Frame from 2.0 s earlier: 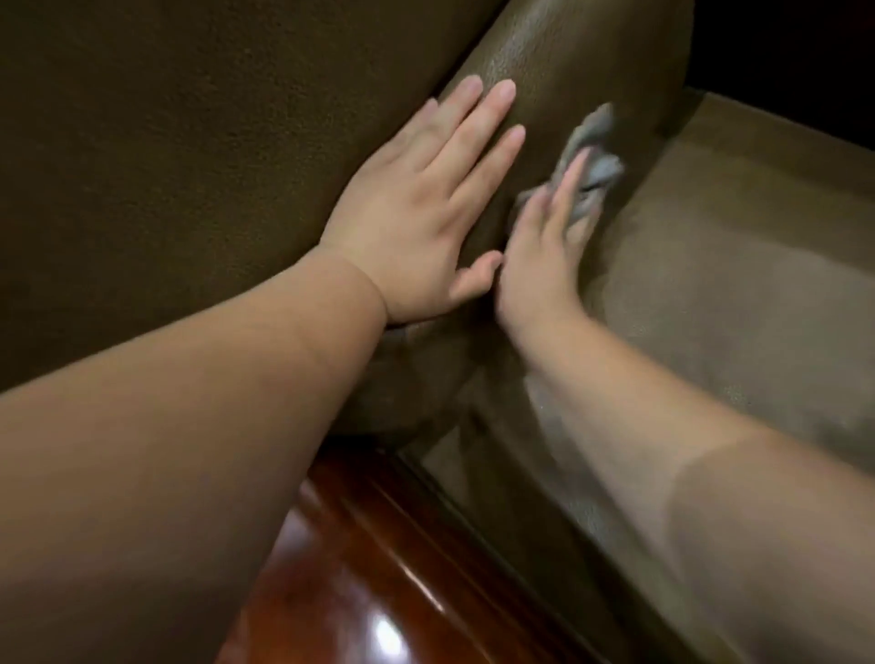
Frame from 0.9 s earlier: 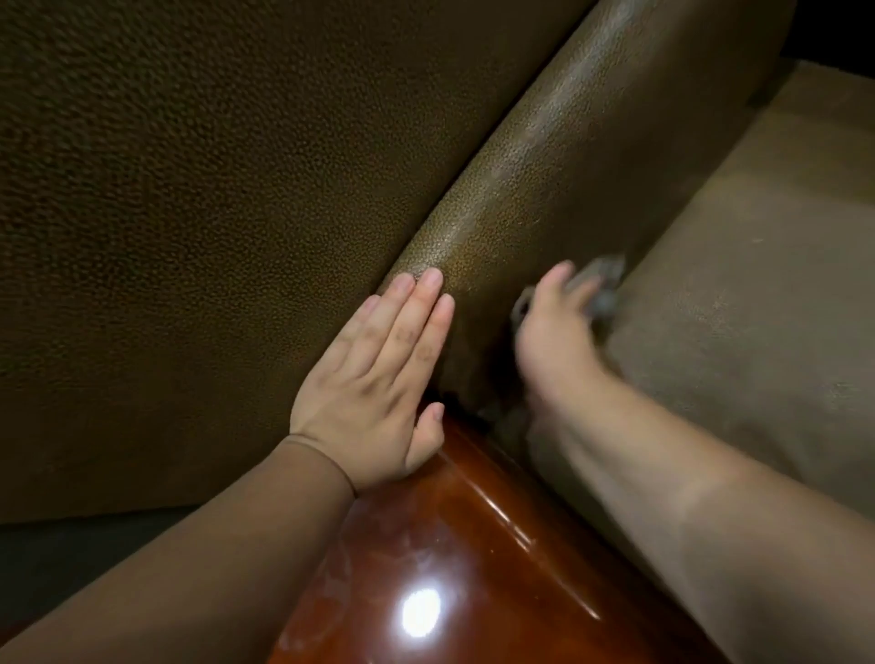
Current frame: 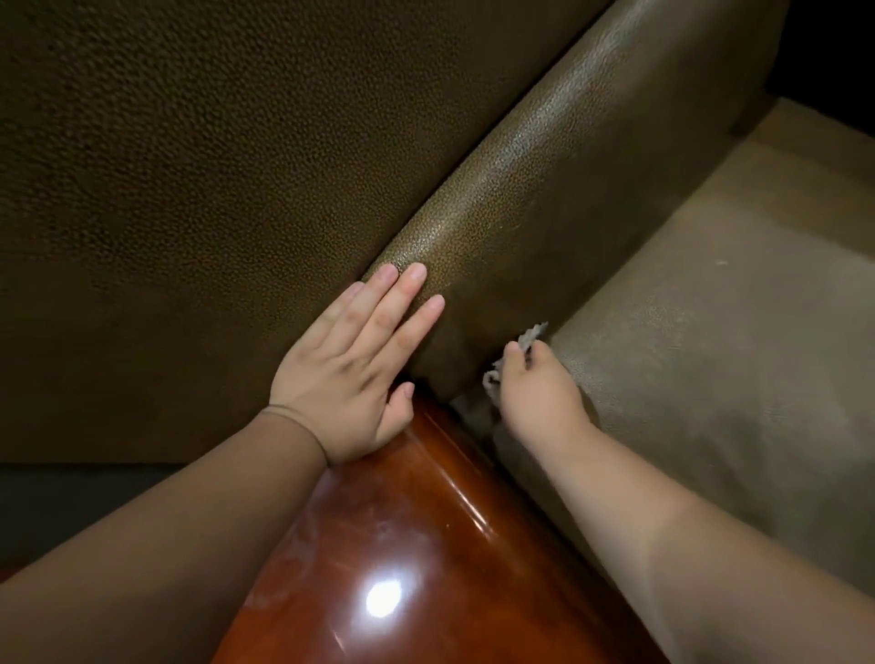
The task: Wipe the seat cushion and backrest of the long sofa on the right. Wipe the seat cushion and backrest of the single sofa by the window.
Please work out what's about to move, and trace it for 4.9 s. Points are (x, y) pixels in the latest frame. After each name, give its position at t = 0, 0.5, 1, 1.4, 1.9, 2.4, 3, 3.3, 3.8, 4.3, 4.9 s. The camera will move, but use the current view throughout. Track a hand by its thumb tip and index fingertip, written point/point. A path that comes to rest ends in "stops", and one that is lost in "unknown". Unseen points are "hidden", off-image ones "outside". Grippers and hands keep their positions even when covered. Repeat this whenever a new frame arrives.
small gray cleaning cloth: (511, 359) (793, 444) hidden hidden hidden hidden hidden hidden hidden hidden outside
left hand: (405, 377)/(427, 288) (575, 488)/(538, 414) unknown
right hand: (517, 342)/(518, 350) (784, 421)/(770, 429) unknown

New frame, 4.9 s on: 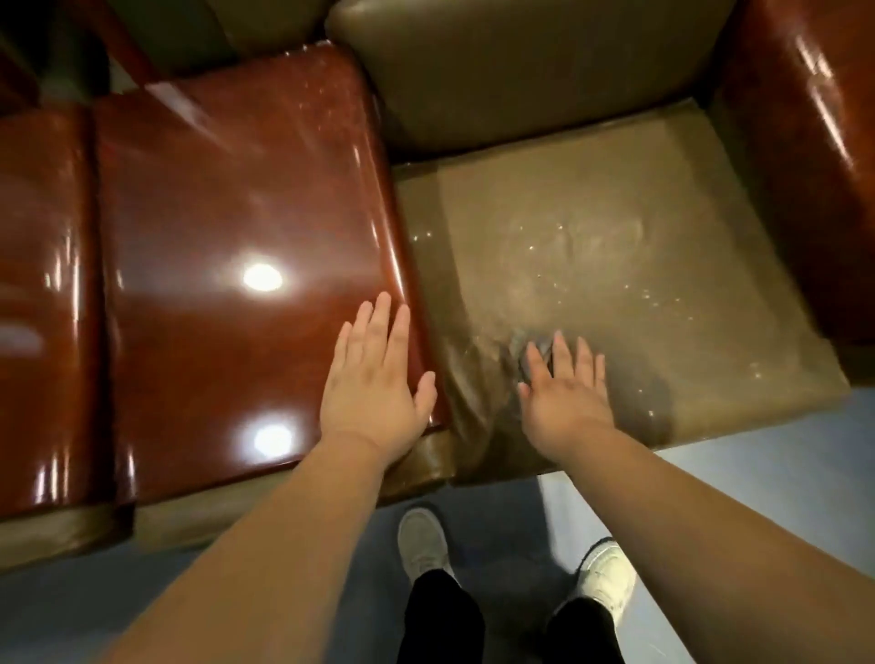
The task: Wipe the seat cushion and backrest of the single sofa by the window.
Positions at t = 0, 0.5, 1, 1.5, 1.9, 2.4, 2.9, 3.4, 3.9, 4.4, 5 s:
small gray cleaning cloth: (539, 363) (500, 314) (451, 360) (481, 431) (466, 417) (463, 393) (468, 309) (443, 265) (423, 215) (426, 197) (400, 177)
left hand: (429, 366)/(399, 302) (421, 382)/(402, 322) (418, 388)/(400, 325) (416, 387)/(395, 324) (416, 390)/(397, 329) (422, 396)/(403, 332) (421, 393)/(400, 326) (388, 229)/(353, 189) stops
right hand: (526, 378)/(535, 342) (486, 339)/(497, 298) (451, 388)/(448, 345) (494, 465)/(479, 425) (486, 446)/(469, 404) (488, 421)/(460, 393) (488, 328)/(465, 293) (466, 280)/(445, 255) (442, 247)/(413, 207) (433, 231)/(420, 202) (398, 211)/(383, 177)

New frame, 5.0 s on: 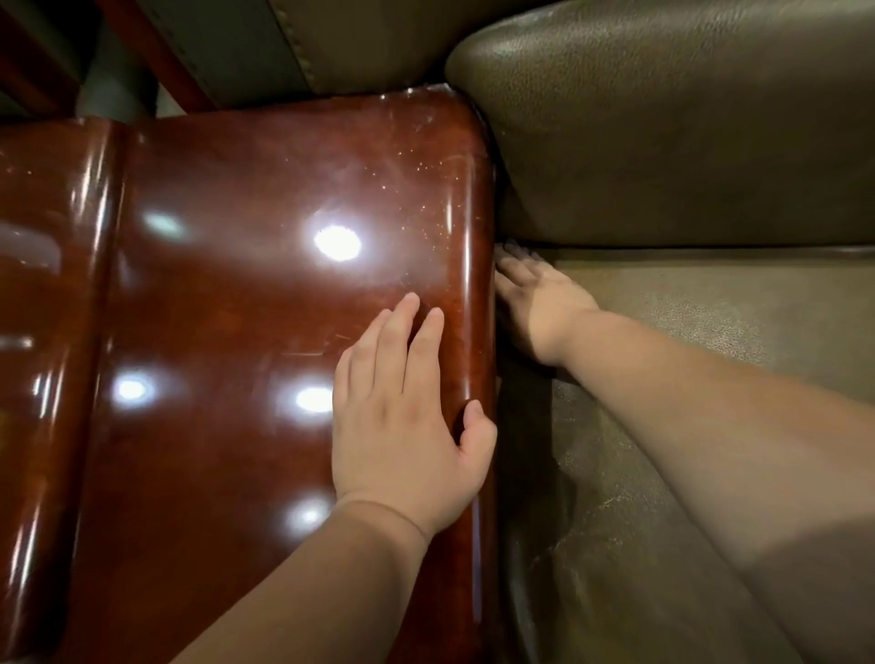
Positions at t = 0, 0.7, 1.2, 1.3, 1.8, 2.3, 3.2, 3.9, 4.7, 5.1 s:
small gray cleaning cloth: (511, 255) (669, 294) (609, 376) (555, 459) (613, 464) (686, 500) (742, 625) outside outside outside
left hand: (471, 403)/(427, 314) (463, 406)/(422, 319) (465, 408)/(430, 321) (465, 405)/(429, 316) (472, 401)/(434, 312) (494, 456)/(494, 409) (570, 647)/(536, 576) outside/(710, 606) outside/(717, 575) (727, 626)/(680, 539)
right hand: (497, 304)/(487, 248) (648, 323)/(675, 284) (601, 421)/(606, 366) (575, 514)/(546, 460) (642, 511)/(617, 449) (711, 541)/(691, 476) outside/(741, 609) outside outside outside

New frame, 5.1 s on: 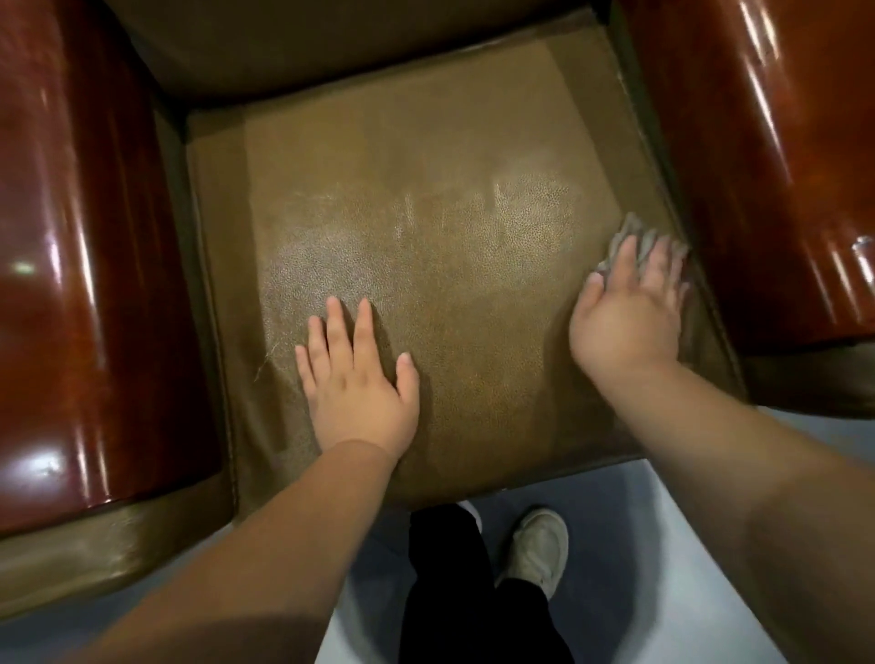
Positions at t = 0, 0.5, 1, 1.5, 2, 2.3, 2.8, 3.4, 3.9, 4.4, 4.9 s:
small gray cleaning cloth: (638, 255) (573, 256) (399, 274) (363, 246) (443, 227) (522, 251) (484, 223) (570, 64) (535, 40) (385, 98) (316, 113)
left hand: (397, 355)/(355, 302) (381, 348)/(350, 295) (378, 351)/(354, 301) (347, 271)/(315, 226) (343, 273)/(310, 226) (343, 258)/(307, 225) (378, 196)/(345, 163) (351, 149)/(316, 122) (351, 153)/(316, 126) (345, 144)/(323, 121) (259, 182)/(225, 154)
right hand: (593, 279)/(633, 238) (526, 290)/(558, 243) (407, 313)/(399, 268) (384, 287)/(362, 247) (465, 258)/(446, 215) (503, 296)/(516, 243) (497, 265)/(483, 217) (543, 86)/(570, 61) (497, 60)/(533, 43) (375, 121)/(375, 83) (310, 145)/(314, 113)

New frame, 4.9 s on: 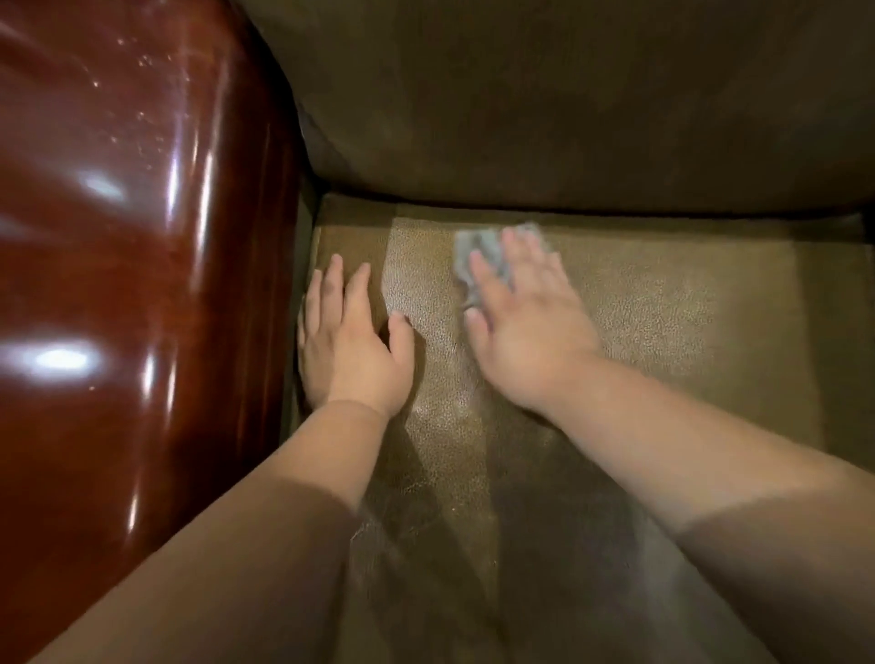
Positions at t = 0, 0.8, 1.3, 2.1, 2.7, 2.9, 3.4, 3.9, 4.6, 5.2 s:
small gray cleaning cloth: (489, 260) (623, 297) (673, 310) hidden hidden hidden hidden hidden hidden hidden
left hand: (392, 312)/(360, 263) (391, 323)/(362, 275) (308, 382)/(333, 345) unknown
right hand: (474, 307)/(482, 248) (589, 339)/(619, 289) (713, 329)/(678, 317) unknown

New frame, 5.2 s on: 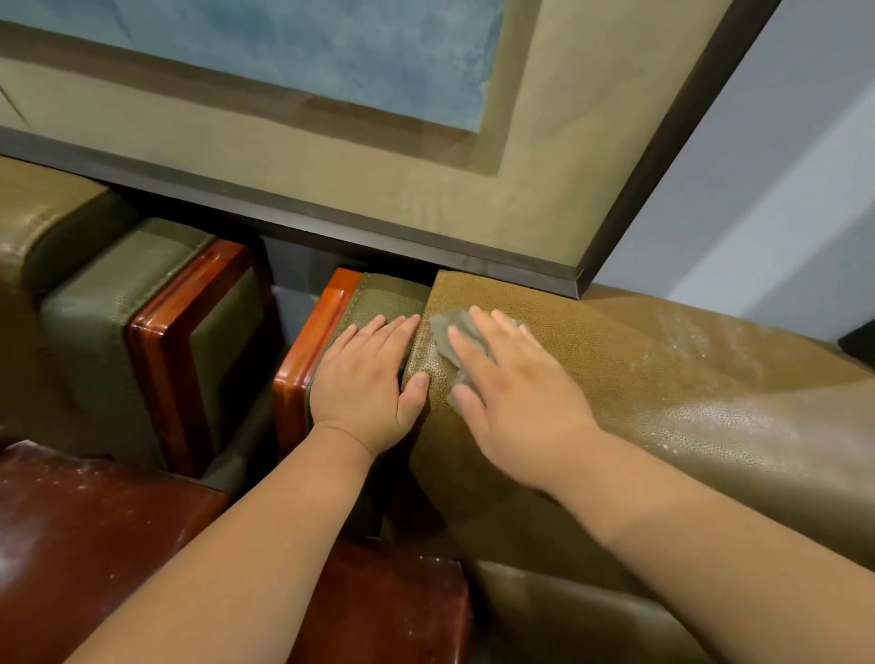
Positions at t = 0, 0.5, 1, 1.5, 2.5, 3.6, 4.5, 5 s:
small gray cleaning cloth: (459, 342) (522, 374) (641, 321) (645, 300) (588, 413) (780, 349) (842, 356) (798, 390)
left hand: (420, 367)/(410, 322) (423, 367)/(416, 312) (537, 335)/(520, 315) (533, 332)/(517, 310) (531, 337)/(517, 318) (666, 371)/(638, 329) (655, 366)/(626, 330) (658, 364)/(631, 329)
right hand: (464, 378)/(463, 325) (534, 406)/(525, 349) (641, 329)/(636, 306) (639, 306)/(637, 284) (576, 463)/(582, 399) (791, 351)/(772, 337) (833, 363)/(838, 346) (800, 416)/(785, 379)

